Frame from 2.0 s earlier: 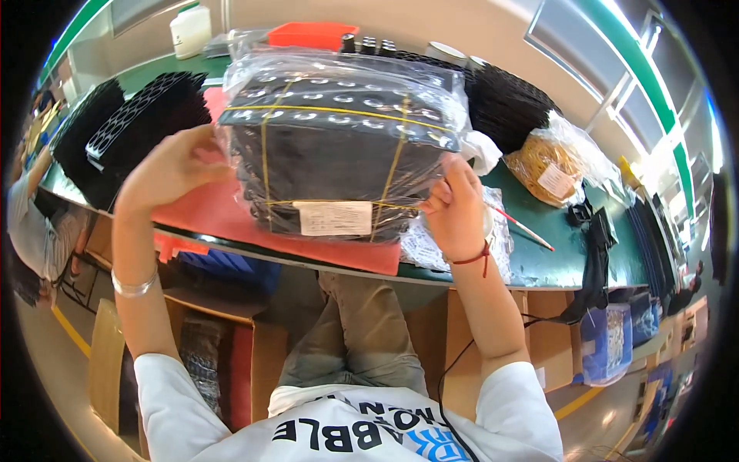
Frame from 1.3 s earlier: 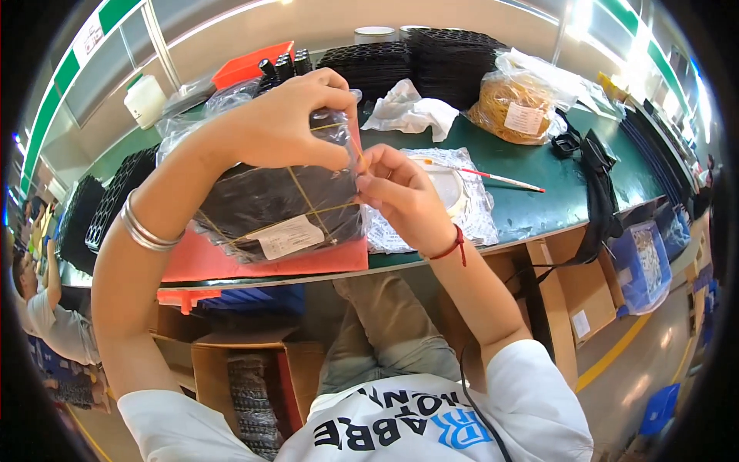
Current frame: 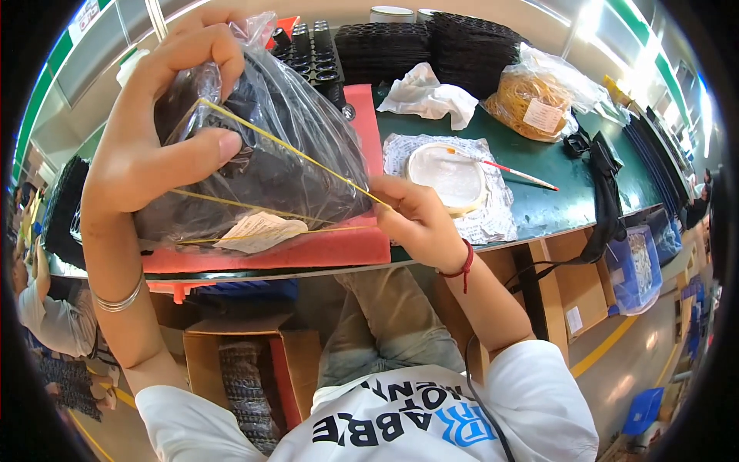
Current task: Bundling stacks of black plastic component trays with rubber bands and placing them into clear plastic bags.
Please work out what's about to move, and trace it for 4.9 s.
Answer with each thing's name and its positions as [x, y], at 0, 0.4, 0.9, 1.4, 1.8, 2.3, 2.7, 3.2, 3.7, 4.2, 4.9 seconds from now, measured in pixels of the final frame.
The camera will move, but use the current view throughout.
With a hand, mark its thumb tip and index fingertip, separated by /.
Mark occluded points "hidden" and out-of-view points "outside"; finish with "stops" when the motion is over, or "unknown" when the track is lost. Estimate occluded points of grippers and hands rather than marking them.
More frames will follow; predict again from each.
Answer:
stack of black trays in clear plastic bag: [256, 156] [248, 156] [246, 159] [230, 159] [237, 160] [255, 161] [278, 172] [286, 168] [283, 160] [276, 159] [302, 151]
yellow rubber band: [294, 150] [267, 149] [265, 150] [227, 181] [238, 169] [260, 140] [336, 127] [353, 197] [373, 185] [390, 177] [416, 216]
left hand: [223, 150]/[205, 93] [210, 163]/[186, 99] [186, 176]/[160, 111] [141, 175]/[128, 121] [148, 183]/[138, 118] [171, 191]/[157, 120] [293, 144]/[285, 89] [376, 138]/[377, 107] [385, 135]/[383, 80] [377, 143]/[383, 86] [376, 177]/[386, 83]
right hand: [376, 212]/[359, 191] [356, 212]/[365, 141] [359, 204]/[353, 114] [344, 211]/[348, 117] [344, 196]/[344, 127] [372, 164]/[356, 140] [381, 185]/[375, 155] [393, 196]/[406, 180] [401, 196]/[413, 172] [398, 203]/[412, 182] [444, 204]/[448, 206]

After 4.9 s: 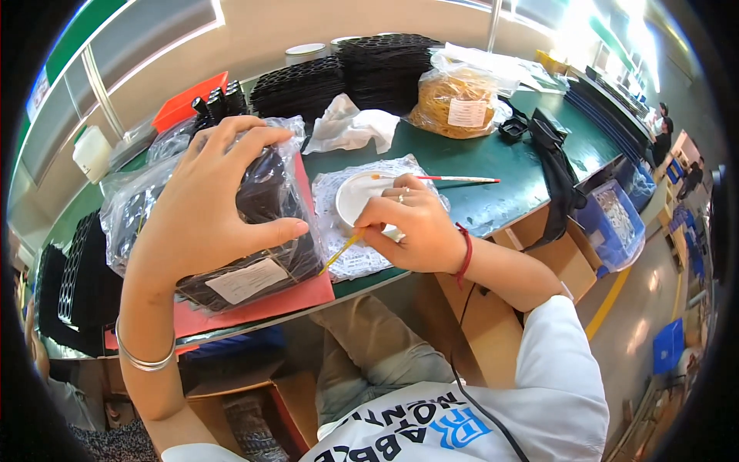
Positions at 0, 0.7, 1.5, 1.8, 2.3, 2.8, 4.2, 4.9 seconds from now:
yellow rubber band: [342, 251] [497, 20] hidden hidden hidden hidden hidden hidden
yellow rubber band: hidden hidden hidden [490, 55] [410, 89] [345, 244] hidden hidden
left hand: [285, 228]/[275, 139] [276, 216]/[274, 140] [276, 217]/[271, 142] [281, 222]/[267, 137] [303, 206]/[270, 123] [335, 285]/[344, 270] [401, 320]/[408, 300] [263, 369]/[273, 362]
right hand: [368, 232]/[369, 234] [501, 20]/[507, 20] [495, 87]/[502, 87] [487, 44]/[491, 50] [435, 60]/[432, 64] [351, 230]/[358, 213] [483, 39]/[496, 38] [326, 291]/[266, 303]

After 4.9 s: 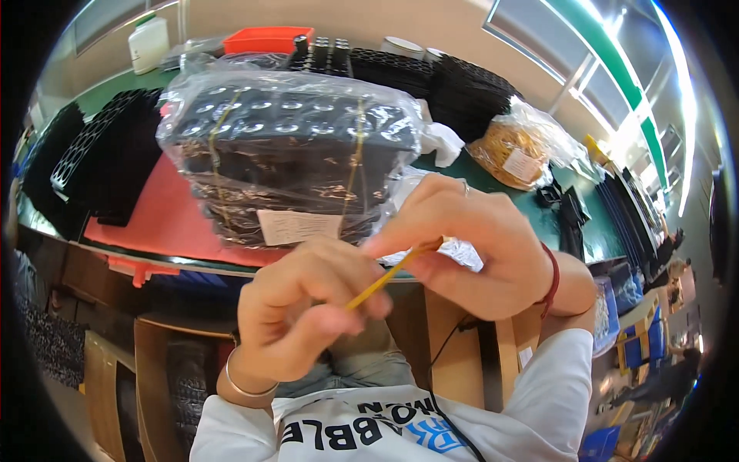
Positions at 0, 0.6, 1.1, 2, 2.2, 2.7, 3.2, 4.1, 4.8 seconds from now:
yellow rubber band: [387, 277] [268, 130] [211, 130] [292, 108] [295, 111] [392, 175] [356, 151] [330, 133] [289, 209]
left hand: [350, 316]/[352, 312] [124, 152]/[129, 173] [175, 142]/[163, 163] [195, 156]/[208, 167] [161, 139]/[163, 117] [381, 164]/[397, 124] [321, 140]/[350, 88] [278, 170]/[303, 87] [367, 140]/[379, 103]
right hand: [427, 259]/[384, 248] [519, 180]/[471, 94] [441, 142]/[440, 126] [419, 169]/[410, 178] [415, 170]/[406, 181] [401, 189]/[400, 181] [367, 214]/[372, 201] [407, 124]/[387, 181] [388, 130]/[372, 169]

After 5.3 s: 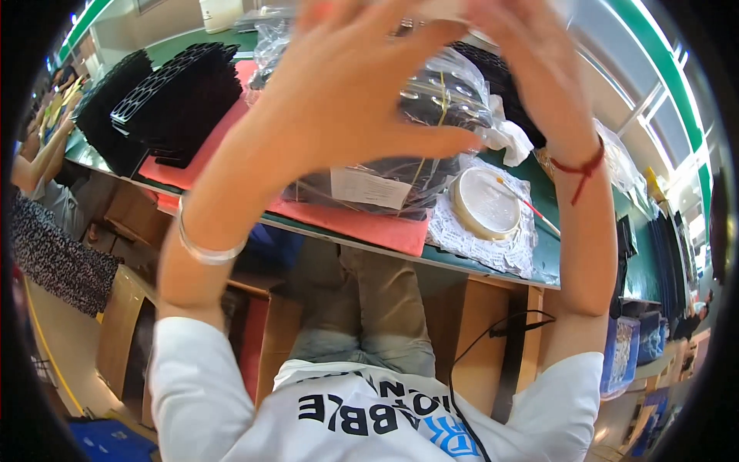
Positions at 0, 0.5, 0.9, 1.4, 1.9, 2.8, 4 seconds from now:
stack of black trays in clear plastic bag: [375, 127] [356, 129] [358, 128] [360, 125] [372, 123] [352, 127] [353, 121]
yellow rubber band: [433, 98] [325, 76] [322, 77] [254, 145] [261, 115] [287, 72] [359, 74]
left hand: [431, 98]/[446, 26] [310, 202]/[268, 166] [300, 186]/[273, 160] [265, 190]/[254, 168] [256, 185]/[251, 166] [242, 73]/[230, 50] [276, 33]/[258, 52]
right hand: [475, 20]/outside [351, 115]/[336, 51] [361, 116]/[339, 58] [377, 120]/[349, 58] [409, 121]/[377, 52] [365, 126]/[337, 62] [443, 62]/[449, 82]

